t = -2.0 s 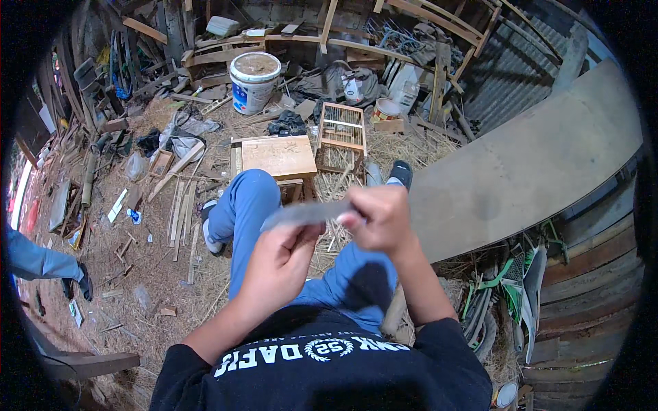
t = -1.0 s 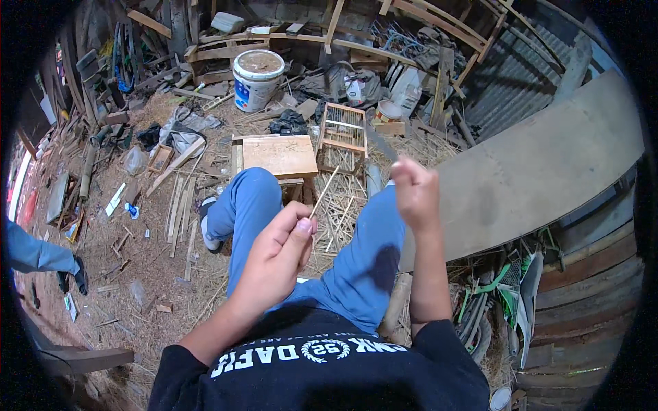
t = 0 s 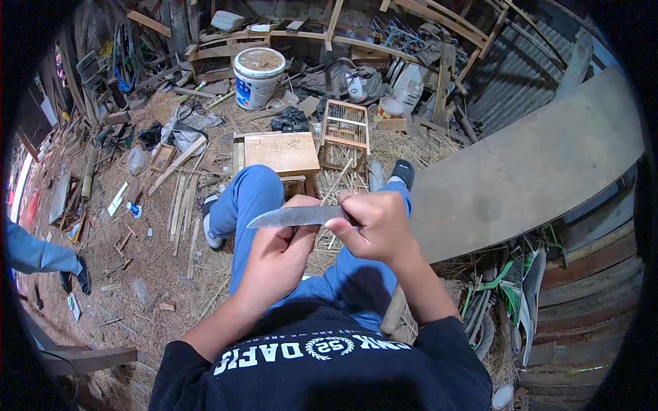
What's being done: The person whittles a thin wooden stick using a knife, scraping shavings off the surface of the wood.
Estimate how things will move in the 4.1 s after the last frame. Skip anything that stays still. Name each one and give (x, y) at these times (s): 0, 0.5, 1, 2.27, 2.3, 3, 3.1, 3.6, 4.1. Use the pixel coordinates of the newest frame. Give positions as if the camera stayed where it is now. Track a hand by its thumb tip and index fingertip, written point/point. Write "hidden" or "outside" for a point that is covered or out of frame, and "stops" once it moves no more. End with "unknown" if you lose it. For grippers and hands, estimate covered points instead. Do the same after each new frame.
knife with black handle: (314, 215) (331, 208) (349, 168) (329, 190) (322, 198) (329, 188) (310, 211) (365, 144) (306, 219)
thin wooden stick: (327, 195) (337, 192) (307, 193) (317, 200) (323, 183) (313, 197) (318, 191) (320, 201) (319, 194)
left hand: (318, 221)/(324, 218) (323, 223)/(329, 220) (304, 211)/(313, 210) (310, 217)/(321, 221) (310, 216)/(320, 221) (308, 213)/(317, 218) (312, 216)/(319, 218) (312, 218)/(318, 231) (313, 219)/(320, 223)
right hand: (322, 225)/(351, 218) (341, 214)/(363, 211) (353, 183)/(376, 191) (342, 197)/(365, 204) (335, 207)/(361, 210) (339, 199)/(365, 204) (325, 218)/(356, 216) (362, 165)/(381, 179) (317, 227)/(351, 221)

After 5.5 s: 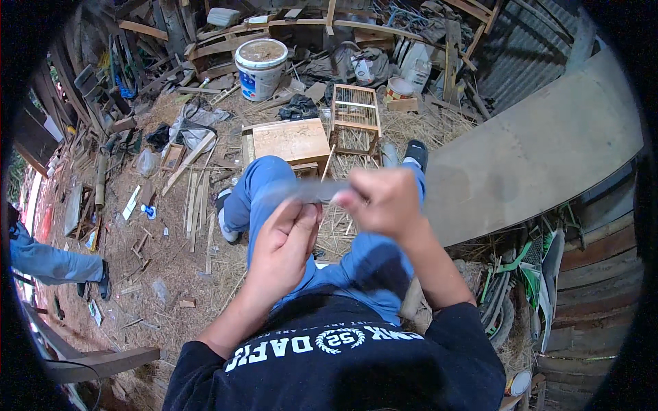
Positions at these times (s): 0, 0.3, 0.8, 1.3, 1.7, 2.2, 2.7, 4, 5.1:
knife with black handle: (319, 191) (349, 155) (338, 172) (338, 163) (350, 145) (325, 182) (312, 200) (324, 202) (337, 184)
thin wooden stick: (324, 175) (326, 190) (323, 158) (303, 173) (321, 176) (319, 167) (320, 176) (328, 180) (325, 197)
left hand: (317, 212)/(324, 218) (319, 211)/(327, 215) (311, 197)/(323, 193) (302, 195)/(312, 202) (314, 201)/(322, 209) (312, 198)/(322, 204) (311, 204)/(318, 205) (319, 209)/(327, 209) (322, 208)/(328, 205)
right hand: (337, 189)/(369, 189) (356, 174)/(382, 181) (346, 185)/(381, 183) (339, 179)/(373, 180) (359, 153)/(378, 168) (335, 192)/(366, 196) (325, 204)/(361, 200) (332, 211)/(367, 207) (352, 192)/(378, 194)

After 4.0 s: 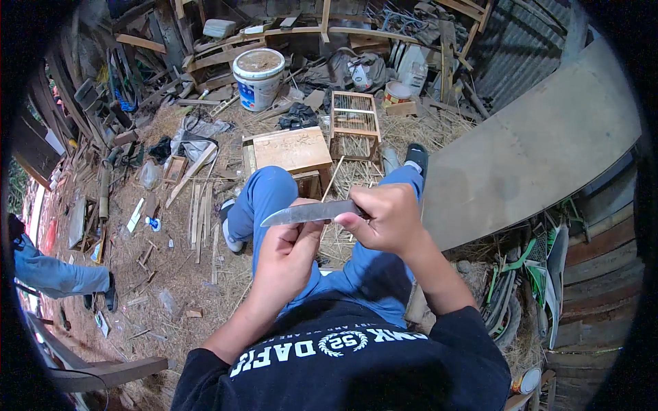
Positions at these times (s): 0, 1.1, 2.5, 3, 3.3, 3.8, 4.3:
knife with black handle: (325, 211) (337, 193) (374, 143) (276, 230) (313, 156) (315, 147) (293, 184)
thin wooden stick: (328, 189) (326, 206) (295, 212) (278, 210) (265, 211) stops
left hand: (320, 218)/(328, 218) (323, 217)/(329, 214) (288, 229)/(298, 238) (272, 235)/(283, 239) (260, 233)/(271, 242) (265, 236)/(273, 242) (266, 233)/(277, 241)
right hand: (333, 220)/(368, 214) (351, 200)/(378, 201) (363, 155)/(377, 174) (284, 241)/(326, 228) (309, 183)/(342, 191) (310, 172)/(338, 182) (304, 194)/(330, 197)

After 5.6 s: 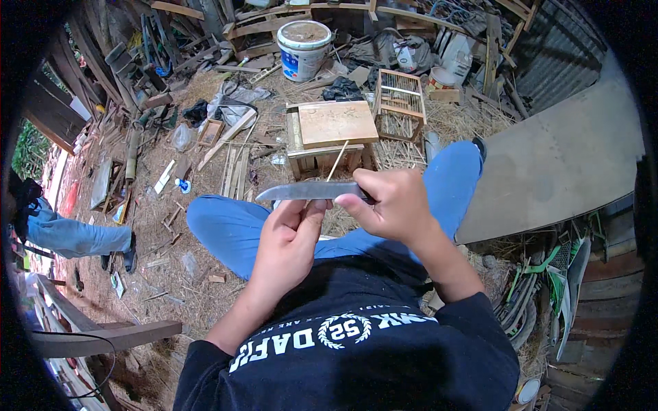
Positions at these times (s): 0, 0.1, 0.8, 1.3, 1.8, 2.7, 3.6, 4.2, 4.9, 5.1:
knife with black handle: (324, 190) (324, 193) (329, 179) (390, 126) (331, 193) (343, 152) (382, 109) (380, 117) (337, 183) (338, 186)
thin wooden stick: (333, 170) (333, 173) (327, 165) (331, 180) (330, 173) (324, 176) (337, 182) (338, 182) (341, 168) (343, 170)
left hand: (318, 204)/(327, 199) (318, 207)/(328, 204) (317, 196)/(328, 202) (324, 194)/(335, 207) (317, 197)/(328, 202) (317, 199)/(327, 200) (325, 204)/(331, 205) (331, 196)/(342, 203) stops
right hand: (334, 203)/(370, 199) (335, 205)/(371, 200) (344, 192)/(372, 196) (390, 140)/(395, 154) (343, 198)/(379, 193) (355, 162)/(379, 172) (363, 146)/(356, 148) (352, 157)/(350, 157) (348, 197)/(377, 192) (348, 198)/(378, 191)

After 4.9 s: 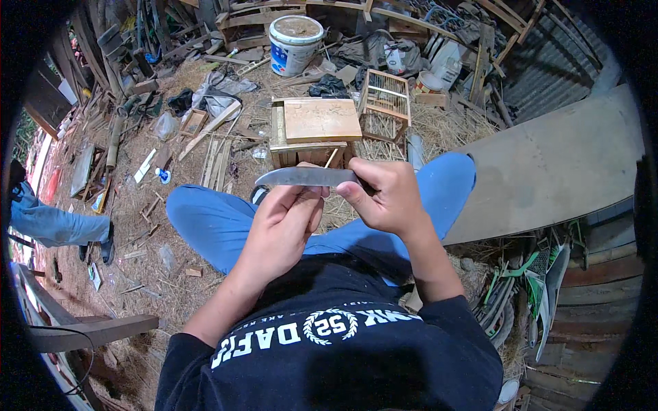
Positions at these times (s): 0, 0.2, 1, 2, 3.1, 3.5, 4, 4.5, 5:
knife with black handle: (323, 177) (324, 180) (321, 184) (366, 123) (315, 192) (327, 165) (344, 132) (336, 144) (368, 137)
thin wooden stick: (329, 161) (330, 163) (325, 168) (320, 180) (314, 175) (301, 183) (306, 182) (307, 180) (238, 160)
left hand: (318, 190)/(329, 192) (319, 191)/(330, 195) (314, 196)/(324, 199) (310, 197)/(318, 200) (303, 200)/(314, 203) (295, 191)/(309, 197) (296, 195)/(306, 195) (299, 197)/(307, 198) (220, 159)/(230, 151)
right hand: (333, 191)/(362, 188) (334, 192)/(364, 187) (333, 198)/(365, 192) (365, 147)/(386, 162) (327, 199)/(363, 193) (339, 177)/(368, 181) (345, 158)/(374, 166) (343, 161)/(371, 170) (354, 152)/(352, 183)

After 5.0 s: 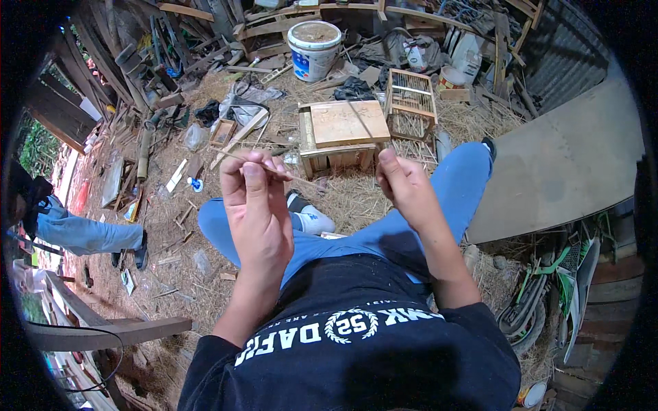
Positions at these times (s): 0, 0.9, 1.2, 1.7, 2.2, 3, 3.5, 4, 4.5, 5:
knife with black handle: (392, 139) (383, 149) (444, 107) (451, 109) (352, 176) (381, 125) (372, 102) (390, 68) (374, 22) (365, 56)
thin wooden stick: (267, 169) (315, 175) (375, 155) (391, 151) (372, 139) (351, 130) (337, 131) (372, 117) (370, 25) (369, 23)
left hand: (249, 169)/(258, 160) (293, 186)/(290, 179) (331, 194)/(331, 178) (345, 202)/(354, 217) (343, 198)/(351, 203) (326, 197)/(341, 201) (313, 194)/(323, 205) (352, 165)/(355, 177) (356, 53)/(361, 59) (356, 51)/(358, 52)
right hand: (380, 154)/(380, 184) (362, 167)/(357, 172) (400, 132)/(389, 138) (408, 132)/(398, 138) (371, 189)/(383, 195) (385, 149)/(404, 163) (379, 106)/(374, 136) (376, 93)/(379, 104) (375, 23)/(374, 36) (373, 60)/(382, 67)

